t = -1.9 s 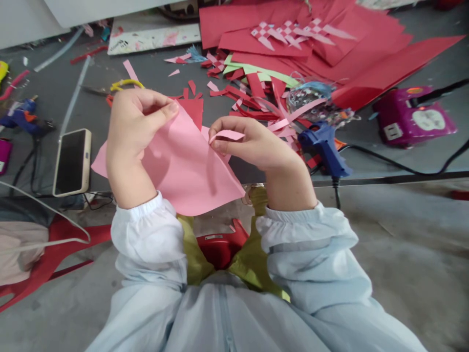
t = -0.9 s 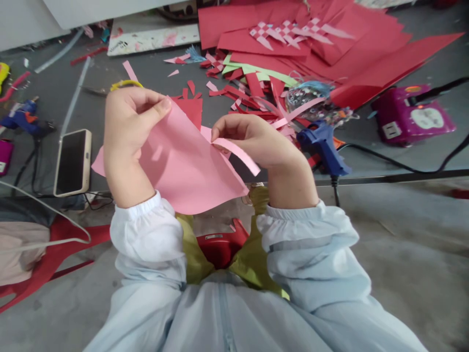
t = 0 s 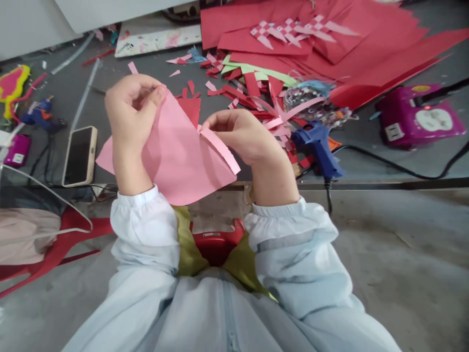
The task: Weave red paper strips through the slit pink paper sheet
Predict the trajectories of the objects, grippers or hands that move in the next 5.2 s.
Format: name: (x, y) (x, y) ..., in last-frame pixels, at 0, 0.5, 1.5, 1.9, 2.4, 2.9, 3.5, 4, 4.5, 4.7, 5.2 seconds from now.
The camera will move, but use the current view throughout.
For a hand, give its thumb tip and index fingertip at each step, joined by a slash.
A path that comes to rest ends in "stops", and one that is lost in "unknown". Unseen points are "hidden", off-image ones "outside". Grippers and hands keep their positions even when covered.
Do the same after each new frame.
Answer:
pink paper sheet: (183, 152) (182, 155) (190, 146) (189, 145) (187, 144) (186, 143) (184, 142) (182, 141) (180, 140) stops
long pink paper strip: (221, 148) (232, 129) (237, 139) (242, 140) (219, 148) (235, 142) (238, 136) (224, 141) (218, 144) (234, 132) (237, 131)
left hand: (171, 91)/(164, 92) (161, 88)/(155, 86) (163, 72)/(157, 76) (157, 71)/(153, 74) (160, 76)/(154, 72) (154, 72)/(150, 70) (153, 70)/(146, 69) (151, 70)/(143, 69) (147, 71)/(142, 68) (144, 70)/(139, 67) (144, 70)/(136, 69)
right hand: (200, 139)/(203, 136) (200, 138)/(206, 133) (217, 133)/(219, 126) (219, 132)/(218, 126) (221, 135)/(216, 130) (221, 130)/(220, 126) (219, 133)/(223, 129) (217, 135)/(218, 133) (217, 140)/(217, 136) (218, 137)/(221, 133) (216, 140)/(215, 138)

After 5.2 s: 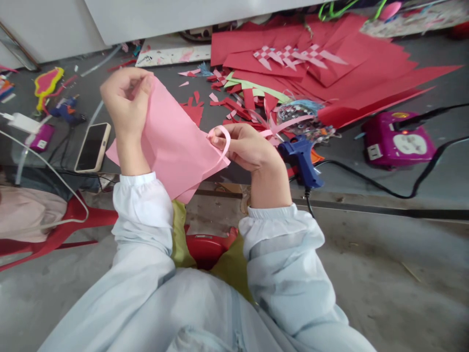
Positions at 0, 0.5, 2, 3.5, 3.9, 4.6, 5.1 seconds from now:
pink paper sheet: (177, 140) (177, 140) (190, 111) (184, 110) (184, 108) (181, 100) (181, 98)
long pink paper strip: (227, 137) (232, 135) (239, 109) (203, 116) (208, 115) (198, 121) (201, 118)
left hand: (155, 81)/(150, 79) (151, 79)/(147, 77) (156, 94)/(159, 101) (192, 115)/(184, 126) (193, 111)/(183, 125) (189, 111)/(184, 118) (188, 108)/(183, 117)
right hand: (208, 143)/(210, 142) (212, 143)/(217, 139) (218, 103)/(227, 115) (188, 110)/(193, 120) (189, 108)/(196, 119) (186, 116)/(193, 124) (185, 115)/(194, 123)

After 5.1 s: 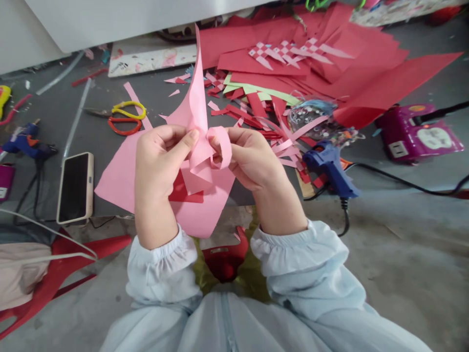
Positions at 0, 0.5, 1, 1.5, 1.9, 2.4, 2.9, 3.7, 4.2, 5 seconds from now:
pink paper sheet: (194, 119) (192, 120) (193, 125) (191, 124) (179, 118) (195, 133) (159, 158) stops
long pink paper strip: (224, 142) (233, 143) (227, 144) (227, 144) (236, 133) (279, 120) (243, 139) (219, 133) (223, 127) (259, 118)
left hand: (207, 132)/(197, 141) (198, 130)/(191, 141) (205, 146)/(194, 132) (203, 142)/(190, 128) (180, 143)/(173, 126) (217, 157)/(217, 138) (231, 158)/(233, 158) (220, 138)/(217, 154) (225, 139)/(221, 151) (217, 155)/(216, 158)
right hand: (208, 143)/(211, 145) (205, 141)/(208, 146) (204, 145)/(207, 148) (206, 140)/(209, 144) (219, 127)/(224, 132) (250, 109)/(255, 114) (223, 140)/(229, 139) (227, 134)/(227, 128) (238, 114)/(224, 144) (288, 95)/(287, 110)

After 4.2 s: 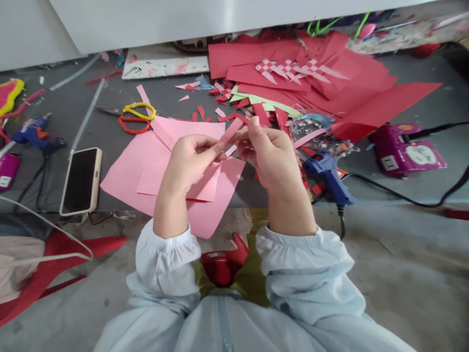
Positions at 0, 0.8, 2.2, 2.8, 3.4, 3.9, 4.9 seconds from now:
long pink paper strip: (232, 130) (265, 125) (227, 124) (233, 131) (241, 135) (244, 133) (245, 132)
left hand: (232, 142)/(227, 153) (224, 157)/(222, 160) (221, 140)/(228, 134) (224, 147)/(232, 139) (225, 153)/(230, 132) (228, 150)/(226, 132) (228, 151)/(225, 132)
right hand: (247, 118)/(231, 147) (293, 106)/(291, 119) (231, 126)/(229, 139) (240, 124)/(244, 143) (235, 132)/(233, 141) (246, 123)/(244, 134) (245, 124)/(243, 135)

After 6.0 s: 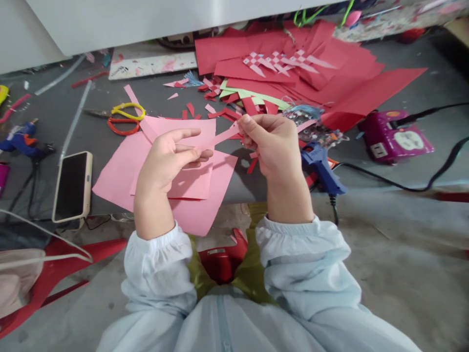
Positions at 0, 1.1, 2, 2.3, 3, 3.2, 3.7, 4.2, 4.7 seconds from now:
long pink paper strip: (224, 135) (292, 95) (233, 151) (221, 142) (200, 146) stops
short pink paper strip: hidden hidden hidden hidden (274, 139) (286, 127) (277, 113) (248, 108) (208, 158)
left hand: (203, 152)/(200, 131) (206, 147)/(204, 137) (237, 162)/(230, 160) (211, 154)/(207, 161) (191, 144)/(187, 140) (189, 140)/(190, 136) (220, 136)/(222, 138) (241, 155)/(238, 149) (198, 124)/(191, 131)
right hand: (242, 113)/(240, 132) (341, 74)/(327, 110) (238, 144)/(244, 147) (257, 124)/(259, 129) (272, 137)/(271, 137) (283, 118)/(282, 118) (262, 109)/(255, 124) (231, 120)/(225, 131) (220, 128)/(212, 119)

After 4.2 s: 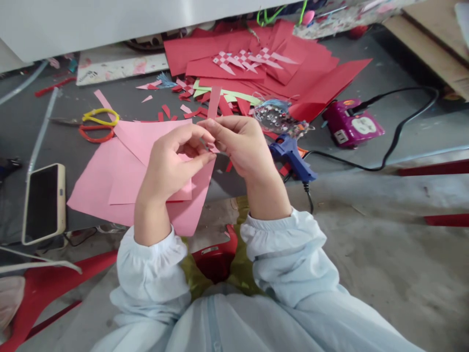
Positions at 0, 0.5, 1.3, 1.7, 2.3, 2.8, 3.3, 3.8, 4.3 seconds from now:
short pink paper strip: (213, 110) (182, 161) stops
short pink paper strip: hidden hidden (226, 121) (232, 125) (232, 126) (230, 116) (199, 132) (204, 148) (186, 134)
left hand: (215, 155)/(211, 150) (170, 128)/(164, 135) (152, 147)/(144, 135) (157, 146)/(160, 143) (162, 143)/(165, 143) (163, 141)/(169, 141) (190, 144)/(193, 127) (189, 136)/(191, 130) (175, 126)/(179, 130)
right hand: (200, 121)/(198, 133) (189, 131)/(183, 122) (234, 121)/(230, 123) (248, 136)/(240, 131) (246, 138)/(240, 125) (244, 121)/(230, 115) (215, 132)/(204, 122) (207, 130)/(197, 129) (193, 140)/(197, 146)

